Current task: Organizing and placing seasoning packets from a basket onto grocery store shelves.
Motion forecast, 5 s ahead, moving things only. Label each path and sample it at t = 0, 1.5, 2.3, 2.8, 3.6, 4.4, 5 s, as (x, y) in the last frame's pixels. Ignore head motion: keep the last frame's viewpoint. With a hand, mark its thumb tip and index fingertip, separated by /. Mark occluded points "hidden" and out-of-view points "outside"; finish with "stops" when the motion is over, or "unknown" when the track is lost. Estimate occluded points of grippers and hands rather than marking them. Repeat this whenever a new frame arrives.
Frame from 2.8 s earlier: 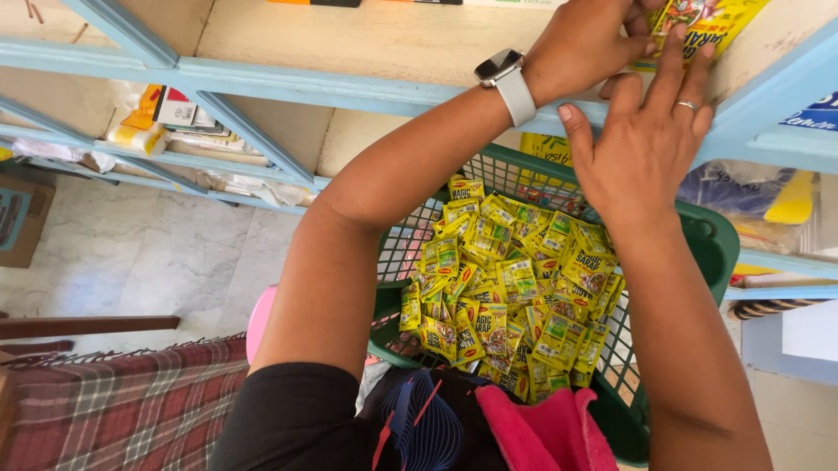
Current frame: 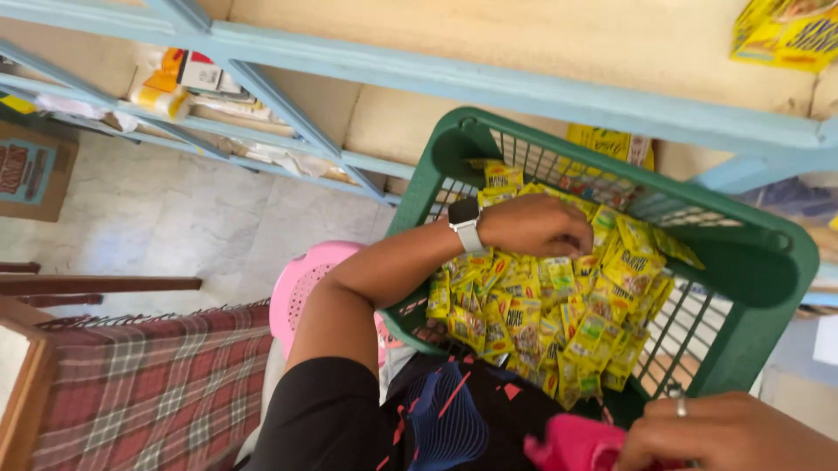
yellow Magic Sarap seasoning packet: hidden hidden (592, 247) (595, 252) (621, 231) (599, 258) (590, 254)
left hand: (573, 260)/(578, 252) (559, 255)/(583, 239) (560, 239)/(576, 246) (572, 251)/(601, 219) (587, 229)/(573, 220) (591, 239)/(601, 223) (569, 240)/(599, 228)
right hand: outside (803, 297)/(787, 298) (612, 265)/(611, 244) (609, 262)/(603, 239) (657, 226)/(673, 222) (617, 238)/(626, 238) (620, 231)/(610, 233)

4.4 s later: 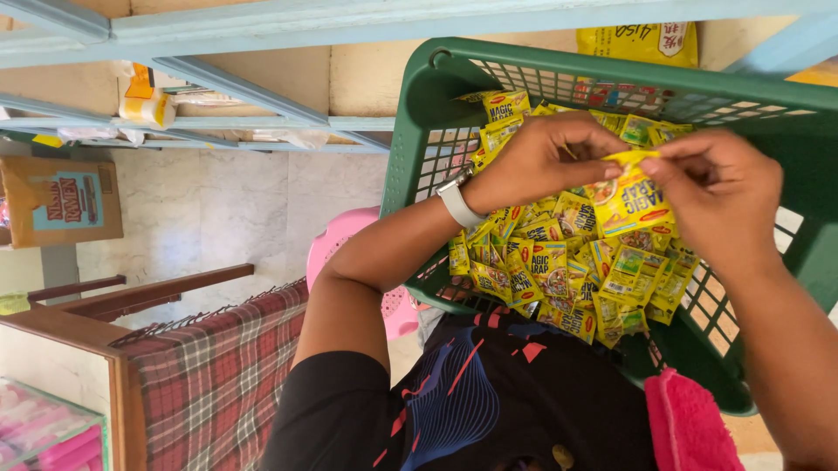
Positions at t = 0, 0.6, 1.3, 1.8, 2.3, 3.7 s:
yellow Magic Sarap seasoning packet: (628, 194) (617, 190) (626, 191) (621, 193) (622, 191) (653, 160)
left hand: (613, 174)/(624, 153) (586, 181)/(619, 162) (613, 177)/(626, 155) (614, 168)/(620, 154) (618, 173)/(618, 161) (603, 157)/(606, 138)
right hand: (650, 164)/(662, 162) (653, 155)/(643, 158) (655, 158)/(660, 163) (645, 163)/(652, 158) (637, 163)/(652, 164) (769, 155)/(737, 143)

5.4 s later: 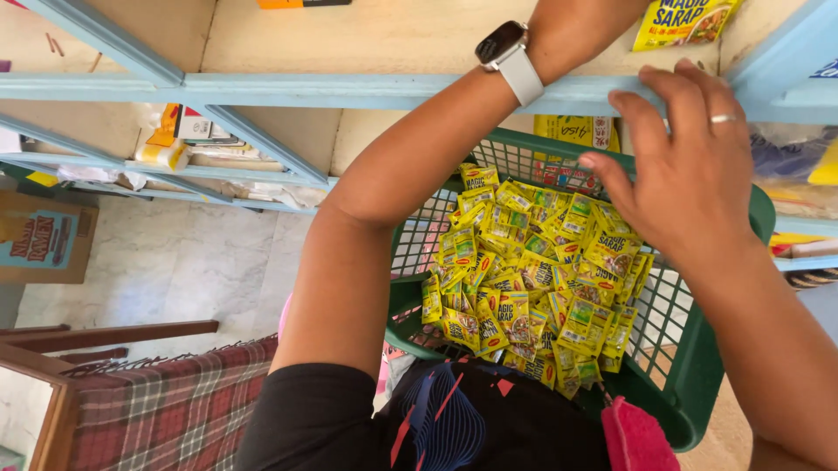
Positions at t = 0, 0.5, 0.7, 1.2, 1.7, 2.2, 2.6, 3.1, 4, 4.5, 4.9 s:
yellow Magic Sarap seasoning packet: hidden hidden hidden hidden hidden (551, 242) (572, 237) (569, 220) (662, 46) (699, 8) (701, 6)
right hand: (589, 159)/(620, 98) (577, 149)/(627, 86) (573, 151)/(622, 89) (564, 236)/(577, 226) (552, 278)/(554, 252) (574, 261)/(587, 240) (597, 229)/(604, 225) (592, 233)/(607, 238) (660, 155)/(681, 120) (586, 142)/(634, 85) (581, 133)/(637, 90)

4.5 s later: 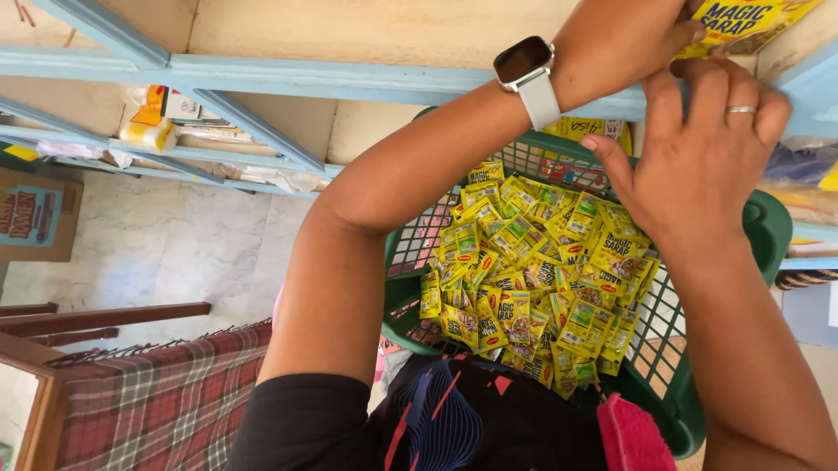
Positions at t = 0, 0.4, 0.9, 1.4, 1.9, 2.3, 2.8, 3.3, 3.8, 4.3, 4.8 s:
yellow Magic Sarap seasoning packet: (741, 20) (744, 18) (740, 18) (699, 51) hidden hidden hidden hidden hidden hidden hidden
yellow Magic Sarap seasoning packet: hidden hidden hidden hidden hidden hidden (552, 253) (651, 215) (706, 60) (715, 50) (716, 55)
left hand: (698, 32)/(685, 22) (695, 34)/(676, 29) (691, 32)/(682, 20) (618, 171)/(614, 152) (504, 267)/(534, 249) (519, 265)/(537, 257) (558, 246)/(564, 230) (580, 242)/(588, 210) (651, 64)/(628, 54) (642, 61)/(636, 37) (629, 60)/(631, 31)
right hand: (607, 154)/(664, 99) (603, 144)/(667, 103) (607, 142)/(671, 101) (563, 218)/(596, 186) (548, 291)/(544, 268) (558, 292)/(557, 267) (577, 253)/(583, 241) (680, 219)/(684, 216) (740, 142)/(746, 120) (624, 169)/(669, 105) (612, 164)/(668, 101)

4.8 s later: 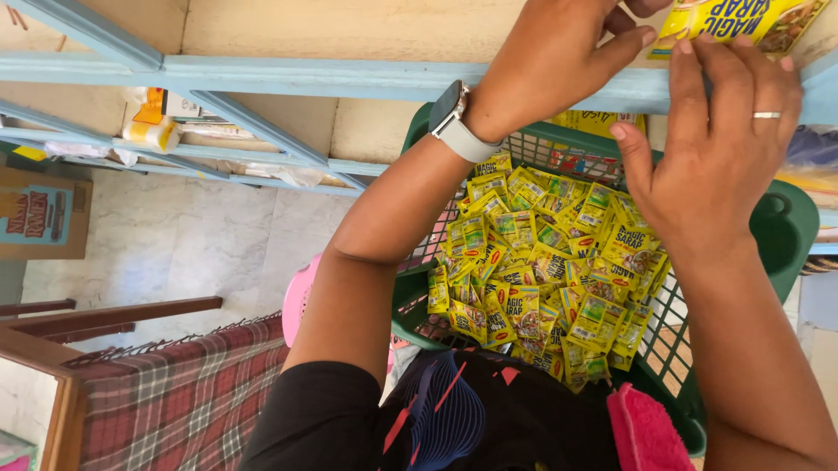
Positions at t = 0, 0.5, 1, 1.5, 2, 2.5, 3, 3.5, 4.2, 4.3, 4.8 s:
yellow Magic Sarap seasoning packet: (740, 20) (751, 20) (761, 14) (750, 3) (734, 13) (744, 39) stops
left hand: (648, 33)/(650, 4) (657, 58)/(677, 31) (656, 59)/(709, 17) (642, 64)/outside (649, 60)/outside (648, 105)/(647, 85) (527, 247)/(557, 213) (528, 232)/(535, 217) (541, 225)/(545, 220) (539, 216)/(543, 213) (538, 237)/(553, 214)
right hand: (631, 138)/(689, 71) (624, 144)/(687, 81) (633, 135)/(701, 81) (647, 122)/(705, 49) (648, 125)/(707, 60) (576, 208)/(602, 165) (564, 279)/(566, 241) (577, 269)/(584, 231) (584, 255)/(591, 224) (590, 247)/(598, 218) (588, 256)/(591, 225)

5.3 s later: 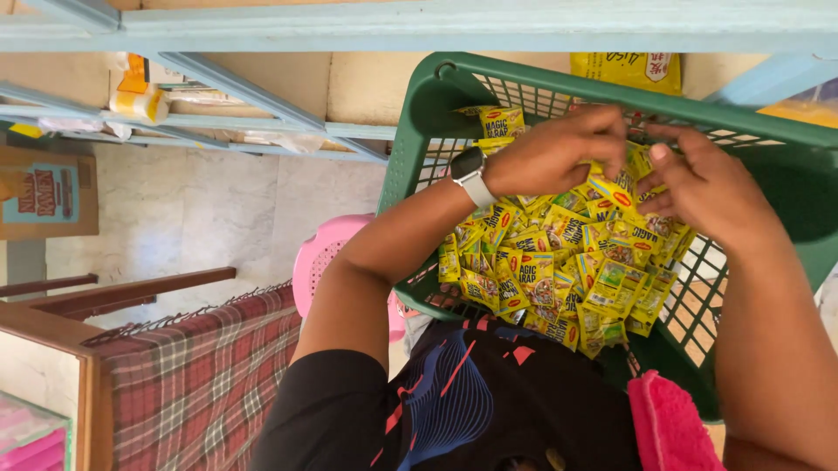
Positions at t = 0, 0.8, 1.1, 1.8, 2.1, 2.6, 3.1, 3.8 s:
yellow Magic Sarap seasoning packet: (613, 187) (687, 138) outside outside outside outside hidden hidden
left hand: (586, 171)/(603, 170) (619, 152)/(635, 135) outside outside outside outside (665, 99)/(666, 86) (579, 170)/(586, 157)
right hand: (651, 155)/(650, 134) (688, 155)/(749, 112) (785, 61)/outside (635, 79)/outside (634, 82)/outside (657, 78)/outside (637, 153)/(670, 112) (597, 219)/(606, 183)

